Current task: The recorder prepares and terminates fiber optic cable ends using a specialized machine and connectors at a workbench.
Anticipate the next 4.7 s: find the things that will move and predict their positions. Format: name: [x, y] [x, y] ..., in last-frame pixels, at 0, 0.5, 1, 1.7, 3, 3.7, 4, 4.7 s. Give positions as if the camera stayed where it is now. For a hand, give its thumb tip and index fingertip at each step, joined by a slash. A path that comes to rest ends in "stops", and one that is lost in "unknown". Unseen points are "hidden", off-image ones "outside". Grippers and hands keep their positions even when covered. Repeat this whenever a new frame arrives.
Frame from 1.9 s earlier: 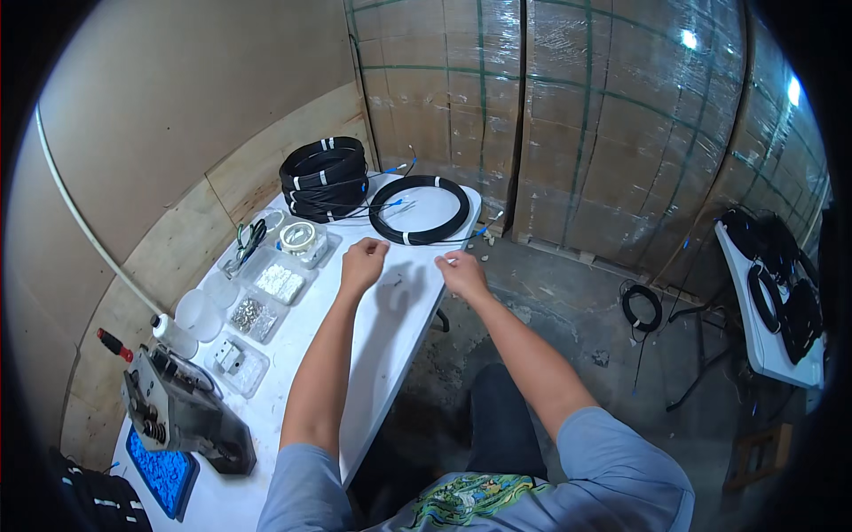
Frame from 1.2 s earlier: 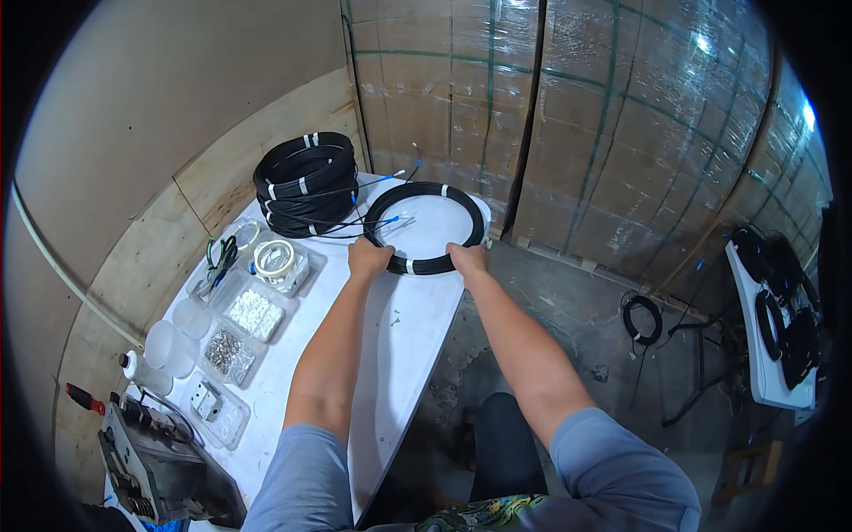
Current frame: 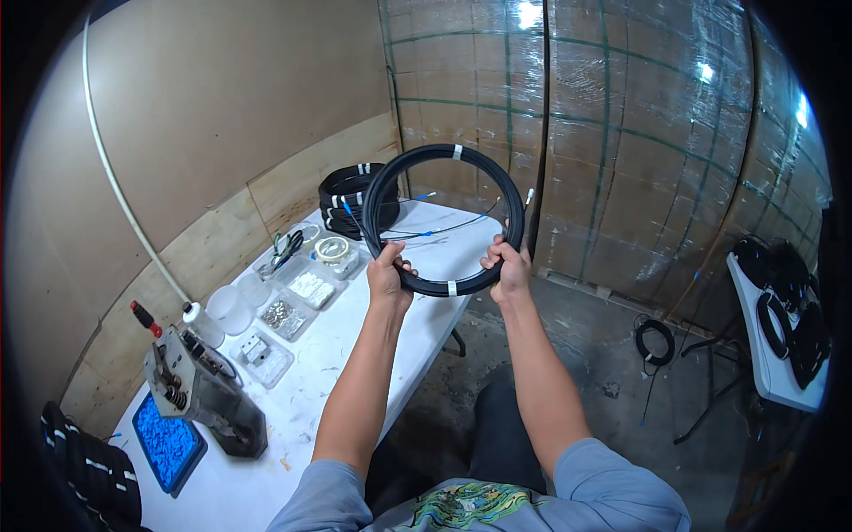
black fiber optic cable coil with blue connectors: [443, 221] [379, 237] [378, 269] [378, 286] [381, 248] [330, 231] [340, 242] [342, 262]
left hand: [400, 241]/[393, 248] [325, 256]/[320, 265] [335, 296]/[328, 307] [338, 312]/[330, 314] [407, 317]/[399, 285] [307, 271]/[304, 291] [304, 288]/[307, 311] [292, 295]/[281, 284]
right hand: [495, 246]/[508, 223] [438, 248]/[451, 243] [446, 273]/[451, 258] [449, 290]/[453, 280] [405, 245]/[430, 235] [387, 320]/[391, 334] [409, 250]/[415, 246] [411, 257]/[413, 241]

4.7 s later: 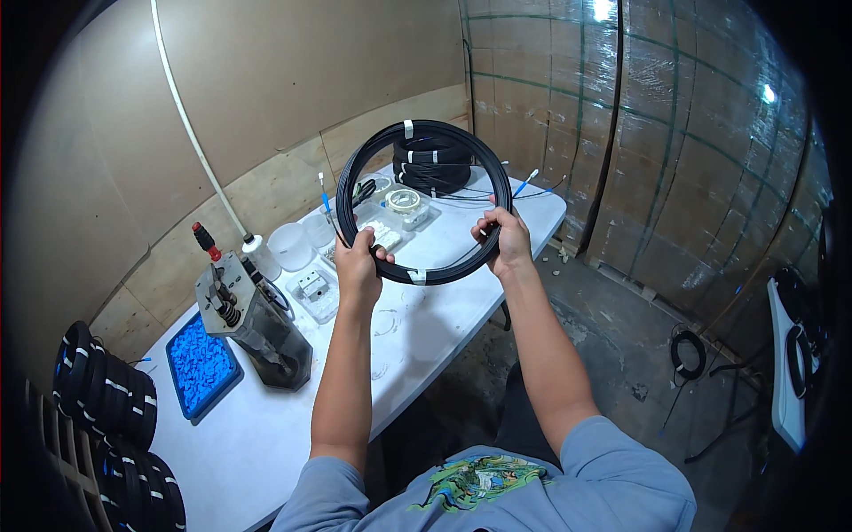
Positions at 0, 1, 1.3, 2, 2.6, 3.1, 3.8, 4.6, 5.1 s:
black fiber optic cable coil with blue connectors: [425, 202] [408, 194] [411, 207] [427, 217] [420, 226] [422, 208] [420, 306] stops
left hand: [370, 228]/[358, 218] [366, 159]/[398, 166] [328, 190]/[352, 191] [330, 239]/[366, 221] [353, 242]/[347, 250] [375, 255]/[376, 259] [376, 334]/[364, 348] [327, 346]/[319, 340] [322, 354]/[319, 353]
right hand: [488, 210]/[490, 196] [436, 218]/[431, 187] [420, 285]/[437, 222] [491, 210]/[500, 218] [518, 185]/[484, 186] [480, 228]/[490, 204] [460, 276]/[467, 269] [457, 278]/[452, 262] [457, 277]/[452, 262]

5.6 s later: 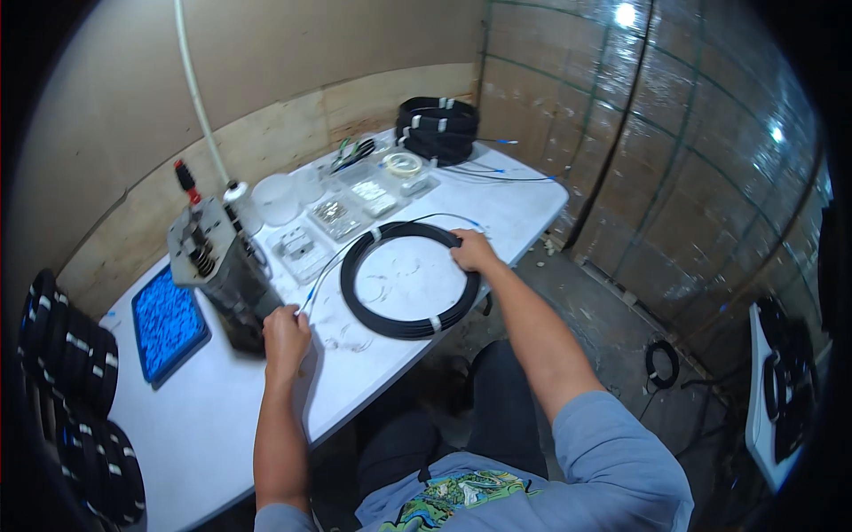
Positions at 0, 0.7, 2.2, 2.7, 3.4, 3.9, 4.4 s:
black fiber optic cable coil with blue connectors: [410, 279] [408, 282] [391, 292] stops
left hand: [300, 315]/[297, 309] [298, 317]/[297, 317] [253, 339]/[250, 336] stops
right hand: [452, 252]/[448, 235] [453, 250]/[456, 234] [288, 316]/[278, 315] [293, 315]/[278, 315] stops

